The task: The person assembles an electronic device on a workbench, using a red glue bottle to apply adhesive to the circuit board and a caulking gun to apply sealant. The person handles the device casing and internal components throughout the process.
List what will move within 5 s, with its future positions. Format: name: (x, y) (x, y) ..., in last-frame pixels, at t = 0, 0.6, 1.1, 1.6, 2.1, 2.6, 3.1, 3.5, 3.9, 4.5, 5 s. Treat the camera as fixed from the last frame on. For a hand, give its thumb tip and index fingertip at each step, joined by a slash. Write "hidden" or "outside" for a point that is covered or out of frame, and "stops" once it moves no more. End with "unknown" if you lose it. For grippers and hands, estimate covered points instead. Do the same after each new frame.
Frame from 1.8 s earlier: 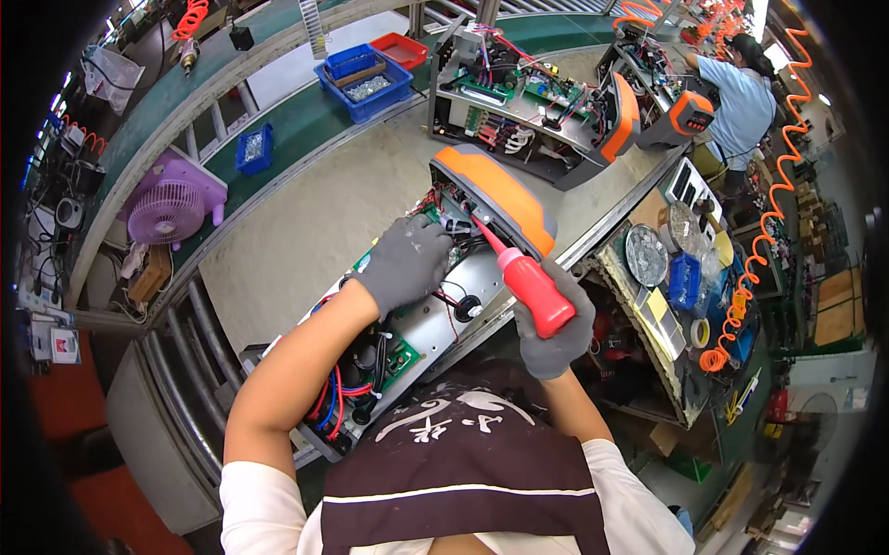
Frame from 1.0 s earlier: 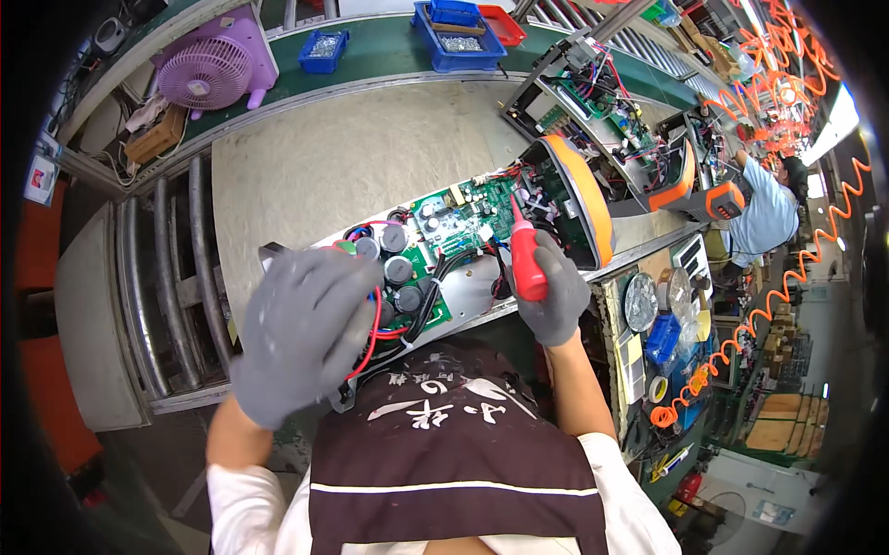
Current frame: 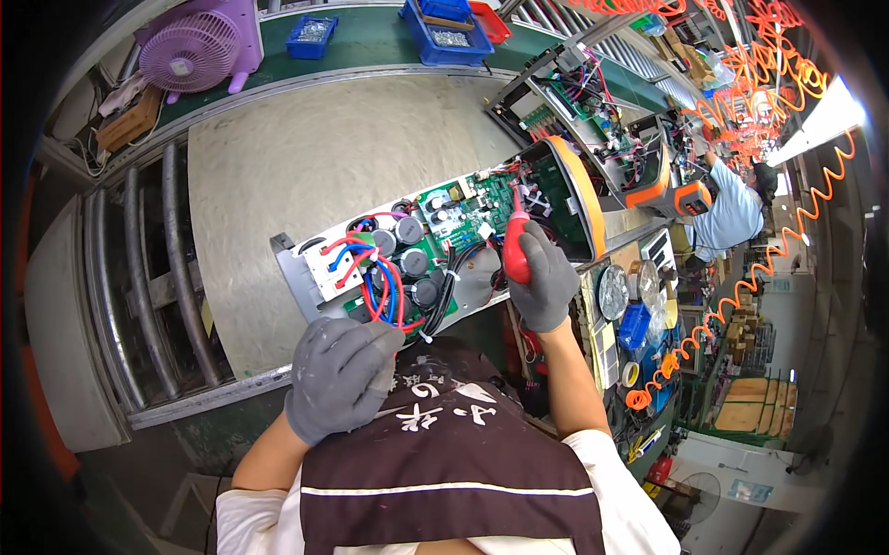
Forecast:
red glue bottle: (517, 246) (522, 259) (563, 258) (530, 254) (533, 261) (576, 252) (595, 260) (614, 279) (592, 275) (632, 251) (568, 108)
left hand: (385, 365)/(394, 338) (391, 370)/(400, 341) (472, 191)/(480, 179) (499, 180)/(506, 179) (500, 187)/(511, 188) (375, 202)/(402, 143) (353, 360)/(288, 315) (358, 371)/(278, 352) (337, 372)/(265, 366) (339, 387)/(270, 370) (357, 401)/(284, 393)
right hand: (516, 265)/(525, 237) (518, 277)/(528, 248) (549, 261)/(574, 239) (526, 271)/(537, 242) (526, 275)/(545, 247) (579, 261)/(597, 247) (616, 274)/(606, 253) (638, 295)/(616, 270) (627, 283)/(601, 250) (662, 269)/(631, 236) (595, 107)/(548, 103)

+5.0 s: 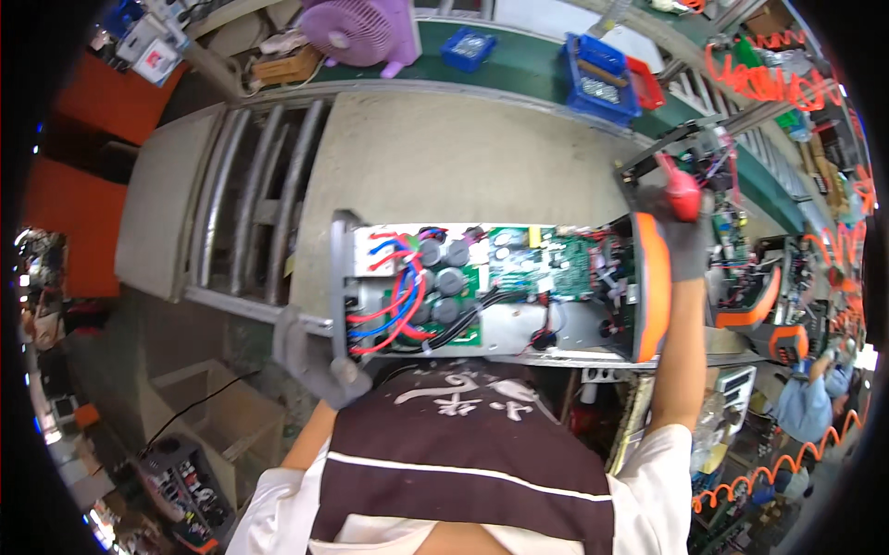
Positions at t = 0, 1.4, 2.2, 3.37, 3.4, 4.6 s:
red glue bottle: (681, 191) (583, 190) (574, 209) (454, 285) (479, 273) (614, 215)
open gray and orange electronic device: (497, 287) (498, 268) (472, 291) (403, 252) (403, 252) (414, 263)
left hand: (338, 362)/(289, 323) (469, 309)/(449, 254) (476, 299)/(429, 255) (315, 378)/(249, 362) (331, 383)/(259, 373) (345, 350)/(279, 363)
right hand: (707, 197)/(664, 180) (621, 201)/(583, 184) (609, 216)/(563, 204) (496, 270)/(432, 286) (518, 259)/(454, 270) (645, 218)/(600, 209)

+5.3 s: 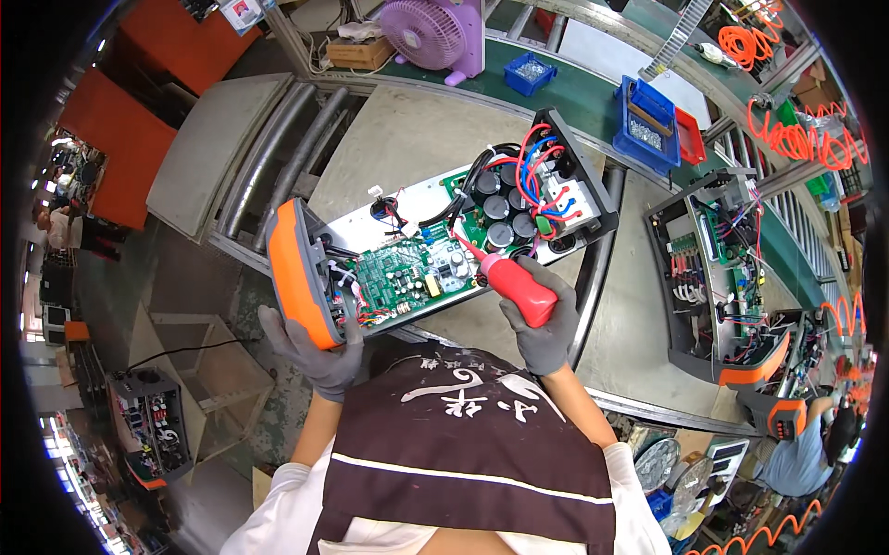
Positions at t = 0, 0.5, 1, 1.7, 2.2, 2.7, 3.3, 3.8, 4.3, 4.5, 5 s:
red glue bottle: (517, 287) (520, 290) (500, 288) (540, 286) (548, 283) (397, 318) (474, 246) (439, 252) (398, 254) stops
open gray and orange electronic device: (438, 239) (437, 237) (437, 235) (433, 247) (432, 244) (435, 245) (423, 228) (416, 200) (411, 189) stops
left hand: (347, 320)/(289, 316) (346, 319)/(286, 311) (348, 318)/(286, 309) (363, 336)/(274, 317) (366, 337)/(277, 322) (369, 350)/(282, 324) (333, 297)/(265, 273) (312, 193)/(257, 172) (320, 187)/(264, 165) stops
right hand: (497, 302)/(537, 271) (501, 307)/(533, 278) (489, 305)/(510, 282) (520, 307)/(565, 276) (567, 296)/(563, 255) (393, 348)/(395, 299) (490, 249)/(493, 224) (426, 278)/(458, 226) (391, 276)/(407, 236) (391, 276)/(408, 241) (395, 278)/(410, 244)

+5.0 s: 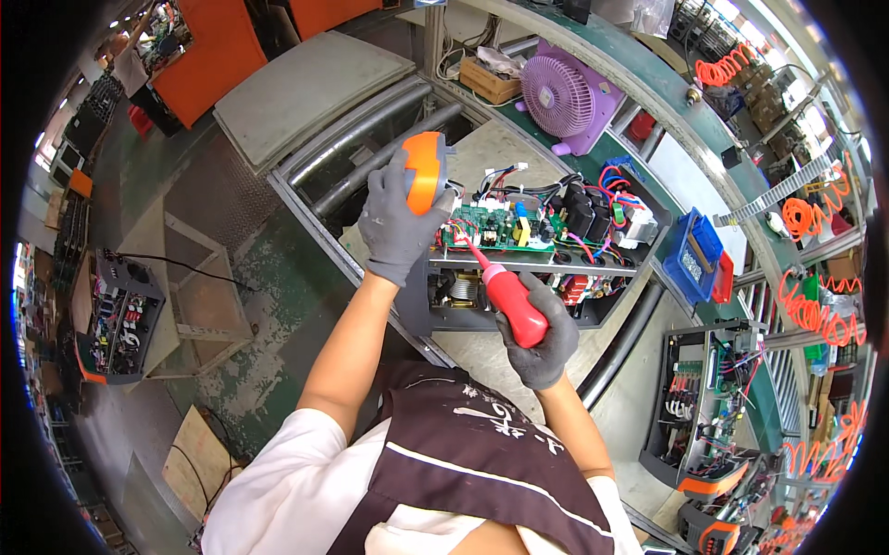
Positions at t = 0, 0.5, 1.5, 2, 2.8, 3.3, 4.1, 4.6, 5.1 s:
red glue bottle: (513, 304) (518, 305) (519, 306) (519, 306) (534, 323) (501, 311) (482, 320) (492, 324) (515, 325)
left hand: (447, 198)/(405, 150) (441, 197)/(405, 151) (438, 192)/(399, 150) (441, 191)/(399, 148) (442, 179)/(401, 138) (433, 173)/(393, 139) (433, 170)/(390, 137) (437, 174)/(393, 139) (425, 170)/(384, 141)
right hand: (493, 316)/(530, 296) (497, 317)/(537, 297) (498, 317)/(535, 297) (502, 320)/(538, 301) (541, 320)/(549, 311) (494, 314)/(516, 298) (470, 327)/(492, 305) (483, 329)/(503, 307) (510, 328)/(526, 312)

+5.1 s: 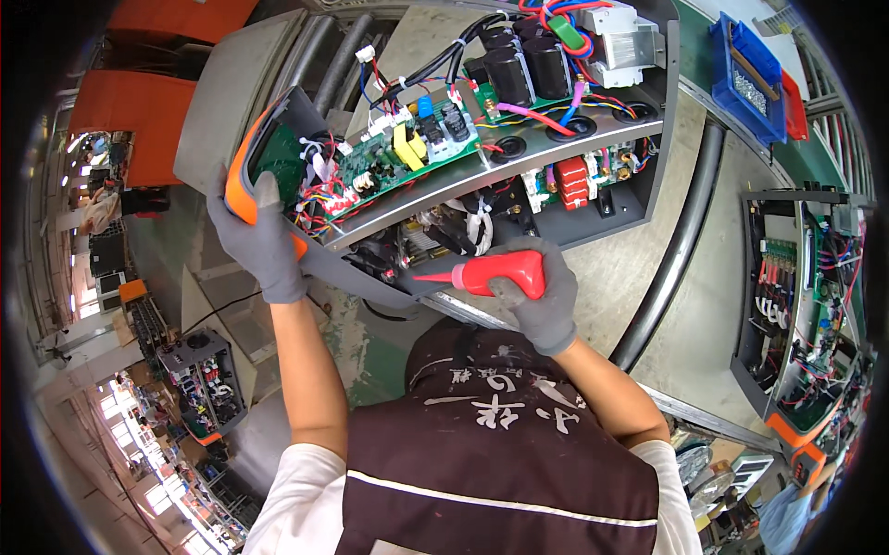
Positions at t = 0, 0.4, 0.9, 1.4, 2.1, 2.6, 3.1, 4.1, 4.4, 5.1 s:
red glue bottle: (497, 273) (534, 277) (523, 270) (512, 276) (622, 284) (683, 278) (695, 251) (705, 248) (711, 289) (705, 433)
open gray and orange electronic device: (458, 169) (460, 166) (460, 160) (457, 163) (458, 160) (469, 154) (464, 153) (457, 158) (464, 150) (467, 133)
left hand: (267, 169)/(224, 168) (268, 167)/(226, 164) (287, 162)/(235, 157) (285, 160)/(233, 157) (281, 159)/(231, 156) (279, 157)/(231, 154) (277, 160)/(231, 156) (289, 156)/(236, 152) (287, 155)/(238, 151) (290, 188)/(242, 184)
right hand: (489, 282)/(511, 246) (534, 274)/(558, 242) (523, 269)/(566, 228) (511, 267)/(547, 230) (649, 283)/(652, 251) (662, 268)/(712, 266) (685, 242)/(716, 240) (709, 251)/(726, 241) (736, 307)/(720, 276) (703, 448)/(709, 397)

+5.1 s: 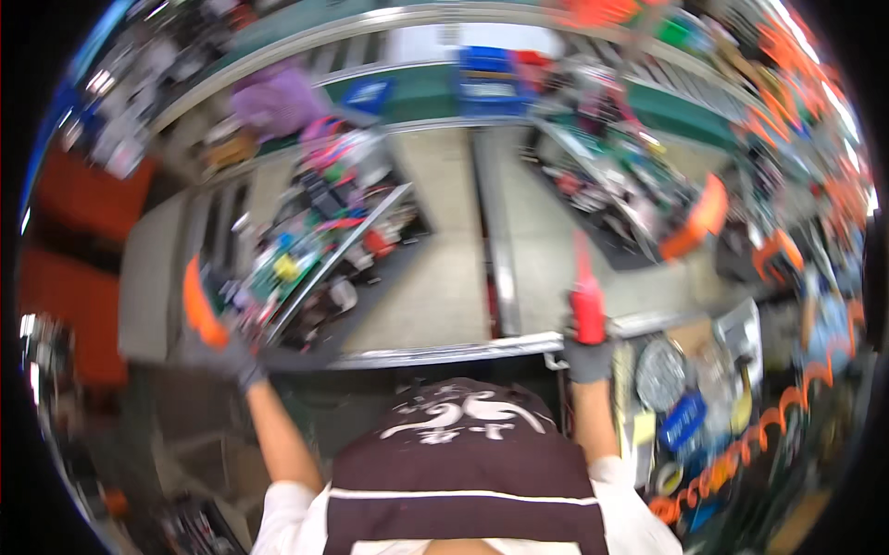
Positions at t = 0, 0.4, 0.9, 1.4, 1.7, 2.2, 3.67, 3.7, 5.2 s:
red glue bottle: (588, 308) (658, 339) (676, 371) (687, 371) (706, 352) stops
open gray and orange electronic device: (313, 250) (330, 280) (331, 283) (369, 273) stops
yellow caulking gun with sealant tube: hidden hidden hidden (681, 548) (681, 548) (681, 548) hidden hidden (579, 349)
left hand: (224, 320)/(194, 325) (275, 366)/(230, 386) (286, 375)/(239, 391) (408, 324)/(368, 305) (499, 323)/(479, 292) (604, 349)/(605, 322) (532, 415)/(522, 407) (535, 412)/(526, 404) (499, 291)/(520, 287)
right hand: (608, 322)/(580, 291) (653, 344)/(658, 323) (667, 378)/(680, 370) (679, 374)/(691, 371) (694, 346)/(701, 350) (652, 441)/(662, 438) (730, 518)/(729, 522) (732, 520)/(731, 523) (601, 439)/(599, 410)

